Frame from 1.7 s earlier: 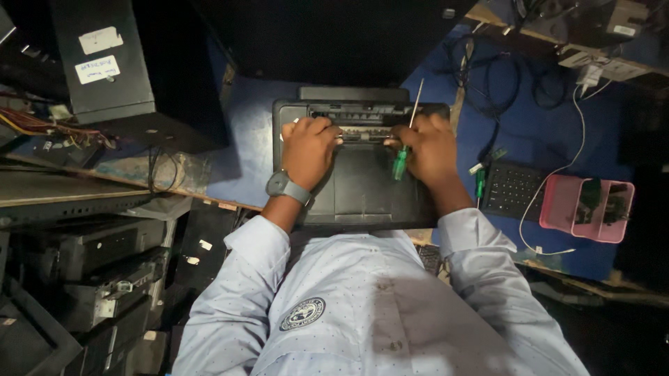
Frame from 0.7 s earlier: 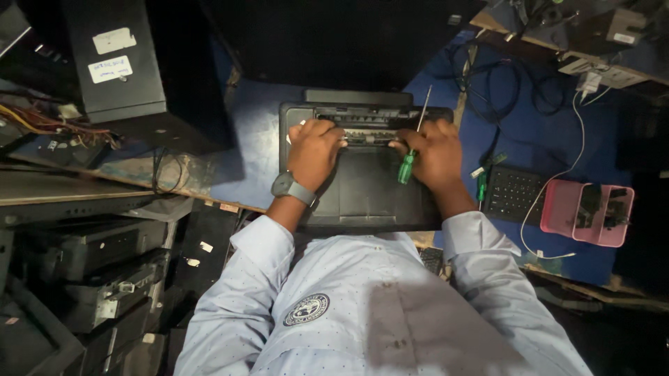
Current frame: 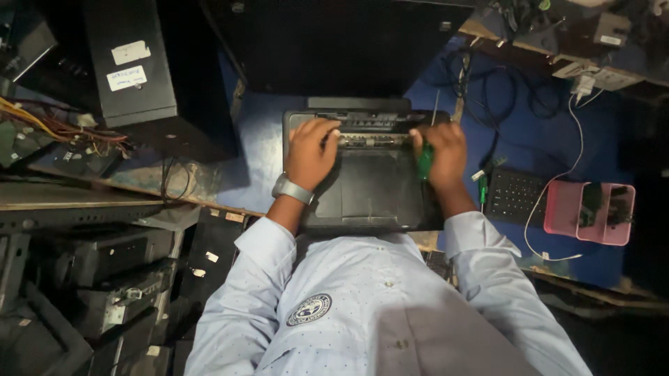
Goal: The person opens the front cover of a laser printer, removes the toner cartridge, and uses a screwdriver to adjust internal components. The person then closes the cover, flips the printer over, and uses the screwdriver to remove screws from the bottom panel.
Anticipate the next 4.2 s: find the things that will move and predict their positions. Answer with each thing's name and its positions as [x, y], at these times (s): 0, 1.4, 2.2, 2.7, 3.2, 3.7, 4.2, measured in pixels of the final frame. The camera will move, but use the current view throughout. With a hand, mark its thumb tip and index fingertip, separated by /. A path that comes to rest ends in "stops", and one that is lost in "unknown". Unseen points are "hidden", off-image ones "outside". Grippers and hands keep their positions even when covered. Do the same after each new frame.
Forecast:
screwdriver with thick green handle: [428, 148] [423, 145] [424, 145] [459, 144] [472, 229] [449, 221] hidden
left hand: [336, 135]/[339, 127] [367, 145]/[367, 130] [366, 147]/[361, 120] [361, 140]/[349, 105] [343, 138]/[343, 129] [350, 138]/[344, 135] [297, 182]/[286, 165]
right hand: [411, 131]/[418, 132] [407, 134]/[413, 131] [411, 130]/[416, 124] [451, 127]/[454, 121] [471, 229]/[464, 209] [448, 210]/[455, 197] [445, 213]/[445, 183]

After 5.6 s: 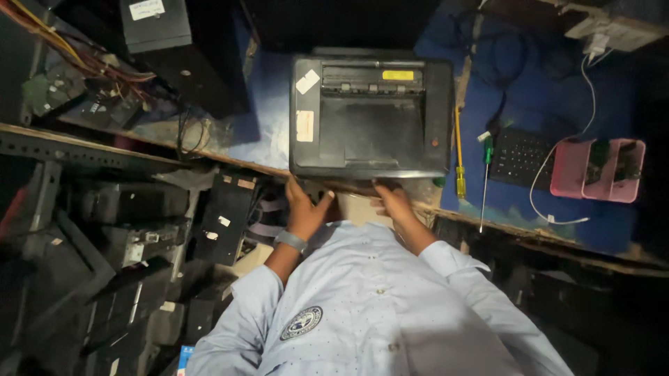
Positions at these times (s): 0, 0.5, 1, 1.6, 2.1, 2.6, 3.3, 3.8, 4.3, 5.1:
left hand: [331, 192]/[287, 172] [317, 176]/[299, 162] [317, 170]/[296, 154] [312, 173]/[291, 157] [312, 175]/[292, 163] [281, 154]/[289, 151] [288, 150]/[303, 151] [275, 113]/[283, 112] [319, 48]/[313, 43] [324, 50]/[310, 36]
right hand: [377, 186]/[376, 190] [441, 171]/[453, 163] [434, 145]/[440, 144] [435, 150]/[437, 149] [439, 147]/[436, 145] [453, 143]/[441, 139] [433, 136]/[425, 140] [432, 151]/[429, 155] [443, 67]/[438, 70] [448, 67]/[444, 74]

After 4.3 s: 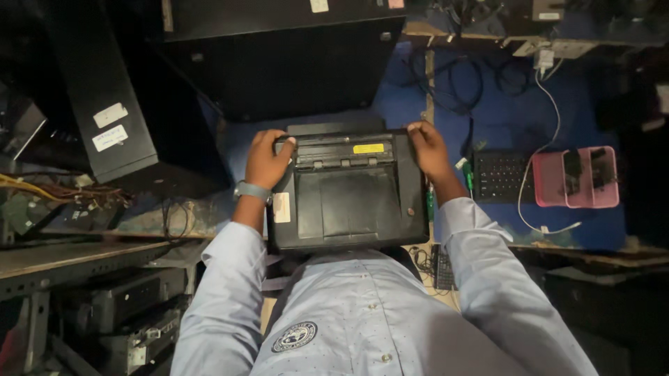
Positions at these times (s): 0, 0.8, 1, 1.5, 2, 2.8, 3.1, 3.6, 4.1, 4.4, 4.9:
black laser printer: [347, 188] [346, 186] [346, 185] [349, 187] [334, 197] [343, 196] [344, 193] [344, 200] [314, 207] [310, 199] [334, 191]
left hand: [291, 141]/[284, 135] [296, 145]/[279, 133] [298, 152]/[274, 126] [300, 156]/[278, 133] [283, 182]/[254, 169] [267, 260]/[278, 265] [268, 238]/[288, 237] [273, 233]/[293, 232] [241, 266]/[265, 266] [276, 270]/[274, 279] [312, 261]/[273, 222]
right hand: [411, 128]/[407, 130] [415, 126]/[413, 131] [409, 152]/[417, 145] [400, 219]/[417, 206] [396, 205]/[412, 198] [370, 149]/[394, 126] [380, 215]/[399, 194] [389, 235]/[393, 216] [377, 223]/[370, 215] [385, 207]/[381, 207] [404, 200]/[392, 194]

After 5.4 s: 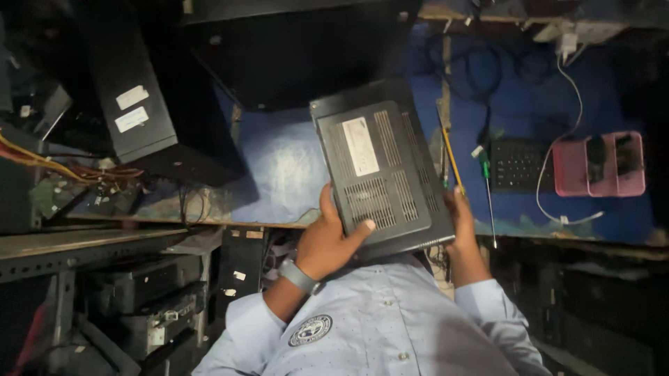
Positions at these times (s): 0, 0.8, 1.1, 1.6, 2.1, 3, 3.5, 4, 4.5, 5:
screwdriver with thick green handle: [443, 174] hidden hidden hidden hidden hidden [542, 197] [508, 204] stops
left hand: [368, 221]/[327, 180] [310, 120]/[307, 118] [300, 156]/[292, 157] [307, 206]/[292, 200] [293, 205]/[292, 202] [350, 174]/[326, 154] [352, 175]/[333, 159] [350, 179]/[332, 163] stops
right hand: [461, 189]/[439, 189] [467, 196]/[456, 194] [475, 148]/[466, 156] [458, 138]/[464, 133] [506, 187]/[498, 184] [453, 193]/[459, 179] [563, 202]/[564, 179] [525, 212]/[522, 186] stops

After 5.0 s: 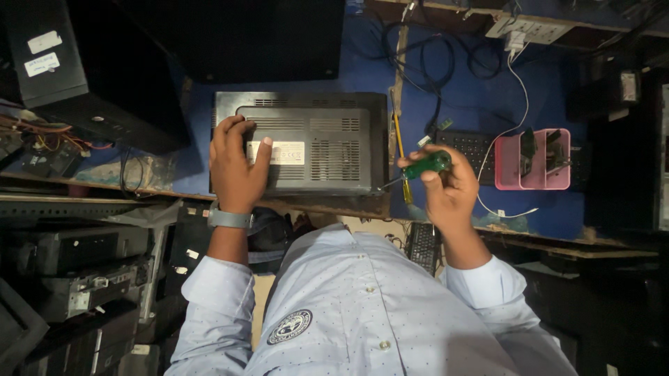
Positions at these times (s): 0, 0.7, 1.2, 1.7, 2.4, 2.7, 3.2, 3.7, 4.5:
screwdriver with thick green handle: [418, 170] [418, 172] [415, 174] [413, 178] [424, 183] [431, 180] [429, 176] [425, 175] [416, 185]
left hand: [269, 141]/[251, 125] [270, 143]/[252, 126] [269, 143]/[251, 127] [292, 152]/[283, 143] [373, 190]/[369, 165] [372, 185]/[374, 158] [373, 193]/[368, 151] [372, 192]/[368, 150] [378, 153]/[384, 138]
right hand: [425, 173]/[427, 149] [427, 177]/[426, 151] [423, 181]/[420, 154] [418, 183]/[416, 160] [418, 189]/[434, 168] [424, 182]/[441, 165] [422, 181]/[439, 161] [417, 179]/[431, 160] [396, 188]/[405, 183]

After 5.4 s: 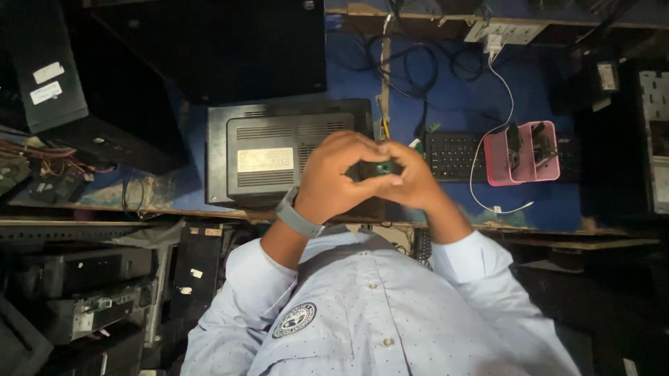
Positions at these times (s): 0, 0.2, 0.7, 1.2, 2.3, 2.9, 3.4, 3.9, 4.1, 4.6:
screwdriver with thick green handle: [383, 168] [381, 160] [383, 164] [386, 167] hidden [385, 169] [381, 169] [364, 177] [332, 163] [276, 141]
left hand: [396, 180]/[381, 160] [403, 166]/[372, 155] [396, 167]/[408, 140] [396, 177]/[412, 145] [410, 184]/[425, 155] [404, 181]/[407, 146] [394, 183]/[393, 147] [390, 182]/[379, 160] [361, 162]/[348, 147] [279, 128]/[273, 122]
right hand: [373, 188]/[373, 166] [378, 178]/[388, 162] [388, 176]/[383, 165] [383, 178]/[380, 160] [384, 189]/[381, 173] [381, 190]/[378, 178] [380, 193]/[376, 177] [376, 189]/[371, 176] [378, 187]/[369, 176] [364, 186]/[369, 178]

